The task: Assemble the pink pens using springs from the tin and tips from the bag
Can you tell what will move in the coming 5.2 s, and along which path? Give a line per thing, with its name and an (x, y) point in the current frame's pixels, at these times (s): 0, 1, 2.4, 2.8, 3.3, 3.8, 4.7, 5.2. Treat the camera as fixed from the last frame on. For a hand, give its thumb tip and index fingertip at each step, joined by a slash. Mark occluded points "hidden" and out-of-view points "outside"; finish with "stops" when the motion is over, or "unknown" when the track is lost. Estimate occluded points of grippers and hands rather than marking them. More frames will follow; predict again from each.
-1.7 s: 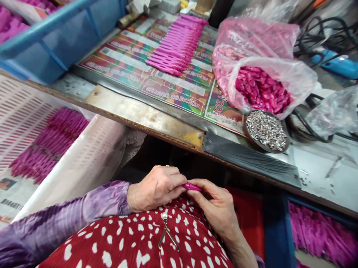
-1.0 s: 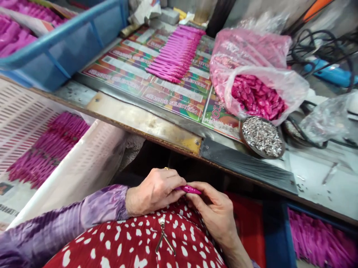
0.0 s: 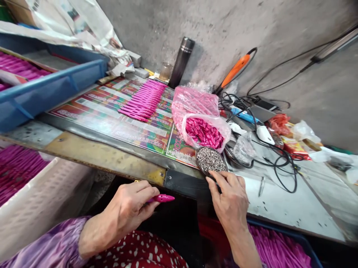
pink pen with tip: (160, 198) (162, 212) (178, 209) (175, 207) (167, 198) (166, 199) (162, 208) (162, 208)
left hand: (155, 198)/(160, 199) (158, 211)/(157, 216) (164, 212)/(163, 223) (168, 207)/(172, 210) (159, 199)/(164, 199) (160, 200)/(163, 200) (160, 207)/(156, 212) (159, 208)/(155, 214)
right hand: (210, 176)/(209, 171) (172, 207)/(171, 218) (169, 203)/(169, 212) (180, 200)/(177, 206) (208, 175)/(206, 170) (209, 175)/(207, 177) (173, 209)/(168, 215) (169, 209)/(163, 212)

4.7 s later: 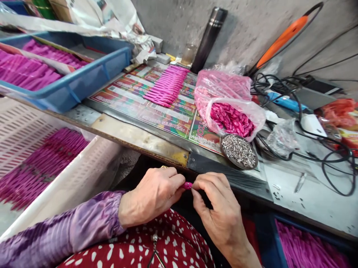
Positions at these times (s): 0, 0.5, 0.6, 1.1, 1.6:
right hand: (198, 186)/(193, 190) (194, 187)/(188, 188) (193, 186)/(187, 187) (193, 188)/(185, 182) (193, 186)/(186, 182)

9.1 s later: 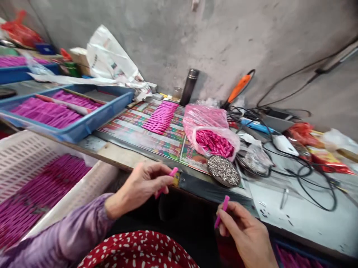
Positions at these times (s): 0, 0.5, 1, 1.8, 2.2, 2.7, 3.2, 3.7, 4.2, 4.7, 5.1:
pink pen body piece: (167, 182) (170, 196) (170, 199) (168, 201) (169, 198) (178, 159) (181, 150) (189, 167) (191, 171) (191, 172) (195, 154)
pink pen body piece: (222, 212) (178, 201) (174, 202) (171, 202) (171, 199) (181, 161) (183, 151) (191, 169) (194, 173) (194, 174) (198, 156)
left hand: (176, 178)/(172, 179) (181, 190)/(177, 197) (179, 191)/(176, 198) (177, 190)/(176, 198) (177, 187)/(175, 195) (188, 150)/(185, 158) (192, 139)/(187, 147) (199, 162)/(195, 167) (201, 168)/(199, 170) (200, 170)/(199, 171) (211, 148)/(201, 153)
right hand: (218, 209)/(217, 214) (176, 199)/(174, 186) (173, 200)/(172, 186) (170, 200)/(170, 187) (171, 196)/(170, 182) (179, 159)/(178, 149) (181, 148)/(181, 141) (190, 168)/(191, 158) (191, 173)/(193, 161) (192, 174)/(192, 163) (193, 154)/(193, 147)

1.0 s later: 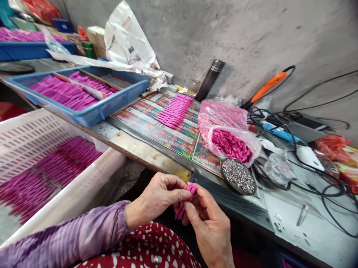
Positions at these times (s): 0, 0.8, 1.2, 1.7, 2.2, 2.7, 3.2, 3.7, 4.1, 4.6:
pink pen body piece: (183, 199) (181, 201) (182, 197) (199, 160) (202, 149) (206, 169) (208, 173) (208, 174) (217, 156) (197, 184)
pink pen body piece: (187, 203) (184, 203) (184, 200) (201, 162) (205, 151) (209, 171) (211, 176) (211, 176) (220, 159) (200, 187)
left hand: (197, 194)/(189, 199) (195, 193)/(189, 199) (194, 189)/(189, 195) (216, 151)/(206, 160) (222, 140)/(209, 147) (223, 166)/(214, 170) (223, 173)/(217, 174) (222, 174)/(217, 174) (242, 153)/(224, 156) (219, 183)/(206, 183)
right hand: (186, 200)/(187, 186) (183, 199)/(183, 186) (184, 196)/(184, 180) (198, 159)/(198, 148) (201, 148)/(201, 140) (206, 170)/(208, 159) (207, 174)/(210, 163) (207, 175)/(209, 164) (215, 155)/(215, 148) (213, 173)/(208, 171)

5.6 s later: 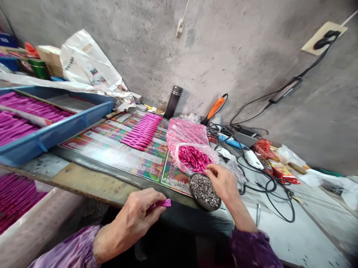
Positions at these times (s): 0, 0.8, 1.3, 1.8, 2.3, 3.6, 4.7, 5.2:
pink pen body piece: (159, 203) (156, 204) (156, 230) (150, 238) (149, 243) (143, 253) (147, 223) (148, 233)
pink pen body piece: (161, 205) (157, 206) (157, 233) (152, 241) (150, 245) (144, 255) (148, 225) (149, 234)
glossy pink pen tip: hidden (207, 167) (184, 225) (176, 233) (166, 241) (158, 250) (160, 222) (161, 231)
left hand: (164, 205)/(167, 207) (161, 206)/(163, 208) (160, 232)/(163, 232) (154, 239)/(158, 240) (154, 243)/(157, 244) (148, 250)/(149, 254) (152, 220)/(154, 223) (151, 232)/(154, 236)
right hand: (206, 169)/(203, 169) (204, 168)/(203, 166) (177, 228)/(176, 218) (170, 237)/(169, 226) (163, 243)/(159, 234) (153, 255)/(149, 250) (204, 206)/(203, 201) (203, 208)/(202, 210)

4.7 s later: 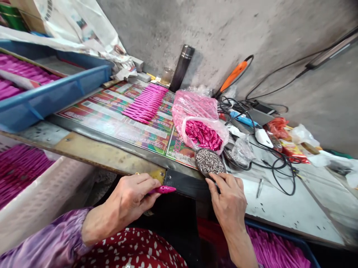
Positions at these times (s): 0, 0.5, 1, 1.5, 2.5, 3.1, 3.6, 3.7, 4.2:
pink pen body piece: (153, 191) (154, 198) (159, 210) (161, 207) (165, 201) hidden hidden hidden hidden
pink pen body piece: (154, 192) (155, 200) (160, 211) (162, 208) (166, 203) hidden hidden hidden hidden
glossy pink pen tip: (166, 190) (167, 197) (165, 208) (162, 208) (174, 200) (169, 194) (169, 195) (168, 196) (167, 198)
left hand: (158, 188)/(160, 190) (157, 197)/(159, 201) (159, 207)/(159, 211) (157, 207)/(154, 217) (163, 202)/(166, 202) (159, 193)/(163, 194) (157, 196)/(162, 196) (158, 196)/(162, 196) (157, 197)/(160, 201)
right hand: (209, 178)/(207, 174) (209, 180)/(207, 182) (172, 204)/(167, 212) (171, 206)/(162, 205) (181, 202)/(179, 192) (208, 177)/(210, 171) (209, 177)/(208, 174) (211, 176)/(208, 175) (211, 176)/(210, 178)

